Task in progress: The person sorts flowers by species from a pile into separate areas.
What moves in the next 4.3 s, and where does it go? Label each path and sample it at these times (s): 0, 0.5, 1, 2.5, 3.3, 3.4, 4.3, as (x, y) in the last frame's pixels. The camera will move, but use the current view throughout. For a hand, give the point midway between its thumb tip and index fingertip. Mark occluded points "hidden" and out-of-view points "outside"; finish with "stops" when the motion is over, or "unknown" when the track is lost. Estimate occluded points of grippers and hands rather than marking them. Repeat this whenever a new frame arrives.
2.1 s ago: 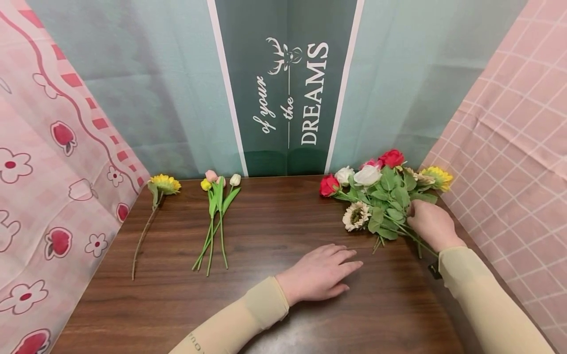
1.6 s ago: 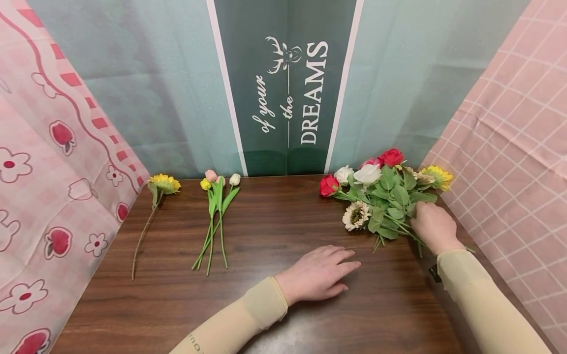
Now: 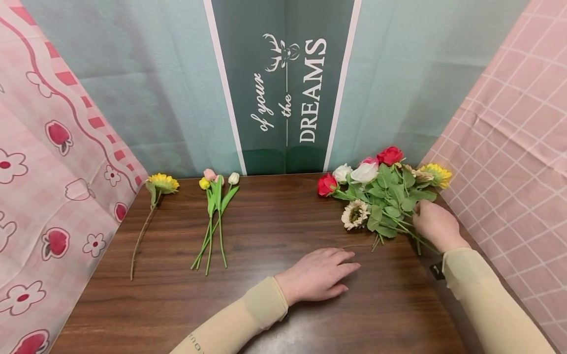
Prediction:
red rose: (361, 203) (361, 203) (367, 202) (286, 187) (284, 190) (282, 193) (281, 206)
left hand: (361, 279) (360, 280) (360, 279) (298, 206) (294, 210) (291, 213) (287, 222)
right hand: (427, 216) (421, 215) (421, 224) (301, 235) (297, 240) (303, 230) (309, 227)

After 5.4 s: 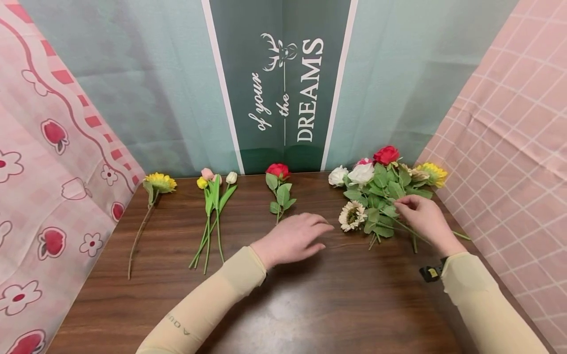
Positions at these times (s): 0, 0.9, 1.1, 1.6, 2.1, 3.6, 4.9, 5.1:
pink rose: (386, 182) (386, 182) (386, 182) (395, 184) (393, 169) (282, 187) (291, 198) (290, 197)
left hand: (335, 238) (360, 273) (361, 275) (360, 274) (352, 256) (295, 212) (290, 215) (295, 210)
right hand: (403, 204) (429, 216) (429, 218) (435, 210) (420, 200) (292, 240) (313, 216) (326, 213)

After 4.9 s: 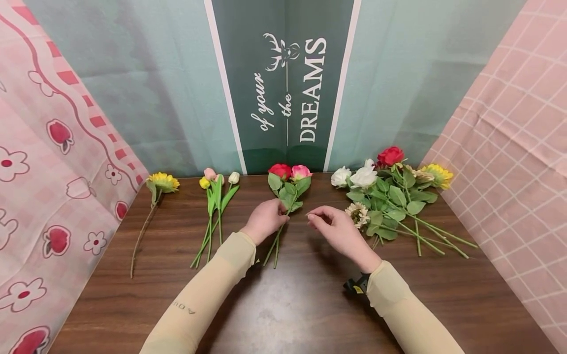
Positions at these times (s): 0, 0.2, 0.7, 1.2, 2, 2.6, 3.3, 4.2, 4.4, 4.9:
white rose: (392, 201) (392, 201) (392, 201) (392, 201) (392, 201) (393, 188) (303, 188) (285, 186) (287, 187) (289, 191)
left hand: (291, 216) (297, 212) (346, 242) (375, 282) (374, 284) (364, 265) (303, 203) (291, 196) (291, 196) (294, 203)
right hand: (315, 218) (328, 215) (407, 197) (433, 224) (438, 226) (429, 216) (313, 223) (295, 236) stops

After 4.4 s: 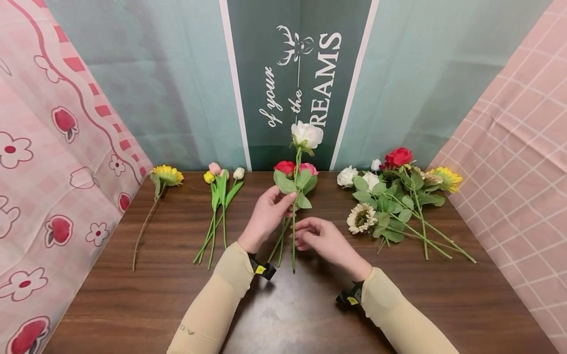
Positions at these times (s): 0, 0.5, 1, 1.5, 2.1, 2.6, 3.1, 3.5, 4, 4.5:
white rose: (296, 185) (298, 190) (295, 196) (292, 202) (298, 201) stops
red rose: (414, 190) (414, 190) (414, 190) (414, 190) (414, 190) (414, 190) (414, 190) (422, 193) (433, 179) (418, 177)
left hand: (300, 195) (302, 201) (298, 205) (291, 213) (291, 206) (362, 248) (379, 282) (377, 280) (375, 276) (369, 262)
right hand: (302, 234) (301, 237) (304, 233) (308, 228) (317, 221) (411, 200) (430, 220) (436, 218) (450, 205) (438, 201)

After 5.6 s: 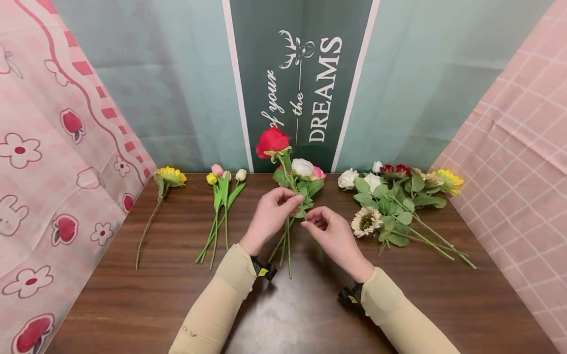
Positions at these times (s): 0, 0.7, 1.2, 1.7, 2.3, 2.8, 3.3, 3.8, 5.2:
red rose: (293, 188) (293, 185) (277, 196) (282, 208) (282, 209) (281, 208) (282, 203) stops
white rose: (399, 205) (399, 205) (399, 205) (399, 205) (399, 205) (399, 205) (399, 205) (399, 205) (393, 171)
left hand: (306, 199) (301, 195) (281, 199) (282, 211) (284, 212) (279, 207) (328, 213) (373, 264) (364, 241)
right hand: (311, 222) (306, 231) (313, 222) (320, 223) (326, 225) (344, 226) (413, 205) (434, 219) (424, 196)

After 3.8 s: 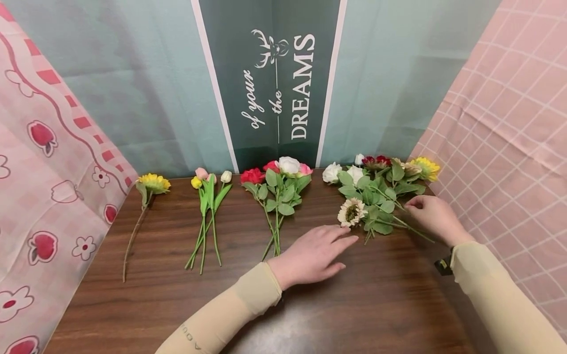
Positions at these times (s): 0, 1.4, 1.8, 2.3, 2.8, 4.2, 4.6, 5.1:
white rose: (384, 196) (372, 163) (304, 173) (275, 182) (274, 184) (269, 194) stops
left hand: (358, 253) (348, 232) (309, 196) (289, 194) (284, 197) (285, 208) (340, 234) (374, 271)
right hand: (414, 206) (403, 185) (323, 201) (294, 220) (289, 230) (317, 202) (391, 191) (404, 220)

